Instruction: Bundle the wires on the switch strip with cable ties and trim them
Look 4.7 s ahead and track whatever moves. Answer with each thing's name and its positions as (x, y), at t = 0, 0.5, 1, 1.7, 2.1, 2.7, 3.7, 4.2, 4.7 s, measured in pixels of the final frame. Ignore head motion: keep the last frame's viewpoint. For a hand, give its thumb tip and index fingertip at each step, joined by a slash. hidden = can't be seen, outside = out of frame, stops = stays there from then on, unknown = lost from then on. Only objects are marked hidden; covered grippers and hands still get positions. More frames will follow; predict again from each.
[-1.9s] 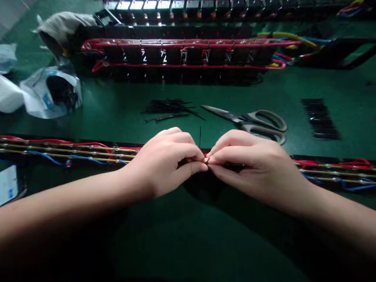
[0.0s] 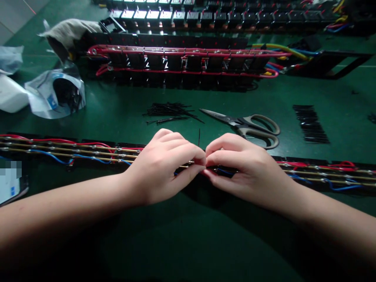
left hand: (201, 162)/(200, 165) (201, 177)/(203, 177) (198, 182)/(197, 184) (195, 191)/(198, 192) (198, 206)/(200, 198) (198, 209)/(200, 199) (201, 207)/(201, 201) (199, 206)/(199, 201) (198, 200)/(194, 197)

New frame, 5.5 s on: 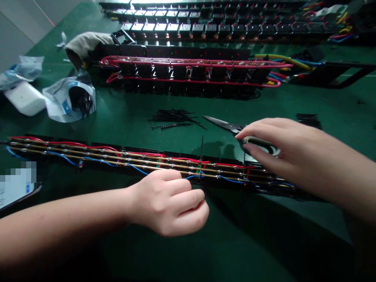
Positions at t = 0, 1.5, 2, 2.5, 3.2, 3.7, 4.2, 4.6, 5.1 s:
scissors with grey-black handles: (242, 132) hidden hidden (269, 209) (267, 206) (272, 215) (293, 172) (275, 176) (263, 174)
left hand: (200, 204)/(201, 203) (198, 213)/(198, 206) (199, 219)/(198, 208) (199, 217)/(197, 209) (197, 215)/(195, 208) (198, 222)/(198, 219) (187, 133)/(185, 137) (186, 139)/(185, 141) (208, 144)/(201, 148)

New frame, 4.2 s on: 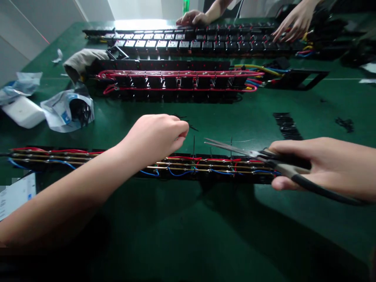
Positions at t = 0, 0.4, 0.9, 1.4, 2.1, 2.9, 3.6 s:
scissors with grey-black handles: (267, 159) (255, 165) (247, 165) (244, 165) (243, 163) (227, 163) (220, 163)
left hand: (180, 134)/(178, 138) (179, 140)/(178, 142) (198, 142)/(193, 147) stops
right hand: (266, 183)/(266, 170) (249, 182)/(260, 178) (246, 181)/(258, 178) (241, 179)/(257, 177) (237, 176)/(255, 174) (221, 183)/(241, 166) (214, 184)/(229, 162)

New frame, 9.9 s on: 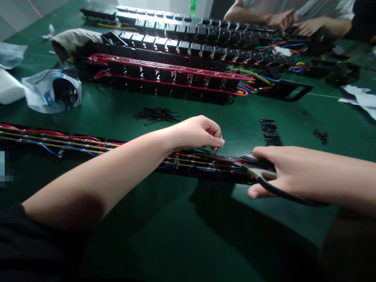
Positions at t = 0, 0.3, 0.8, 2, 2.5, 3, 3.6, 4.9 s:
scissors with grey-black handles: (248, 165) (243, 165) (261, 159) hidden (302, 201) (283, 192) (276, 191) (287, 193)
black cable tie: (216, 150) (216, 150) (213, 134) hidden hidden hidden hidden hidden
left hand: (224, 143)/(218, 148) (224, 144)/(217, 149) (216, 132)/(212, 134) (174, 129)/(161, 129) (217, 188)/(200, 188) (211, 185)/(204, 189) (215, 189)/(207, 193) (211, 186)/(201, 191)
right hand: (243, 188)/(253, 174) (236, 188)/(254, 179) (248, 180)/(273, 176) unknown

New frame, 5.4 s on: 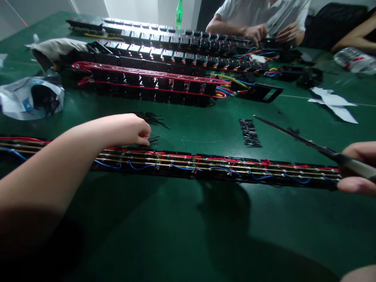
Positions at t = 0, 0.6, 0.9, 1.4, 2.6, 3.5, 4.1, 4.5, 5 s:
scissors with grey-black handles: (286, 173) (325, 158) (271, 150) (209, 133) (192, 130) stops
long black switch strip with red and blue wires: (194, 165) (194, 165) (194, 165) (177, 163) (168, 160) (164, 163) (166, 166) stops
left hand: (147, 143)/(141, 146) (147, 140)/(140, 145) (143, 147)/(135, 145) (126, 168)/(128, 140) (104, 159)/(117, 142) (116, 169)/(124, 141) (118, 169)/(114, 152) (117, 171)/(112, 154) (120, 170)/(115, 153)

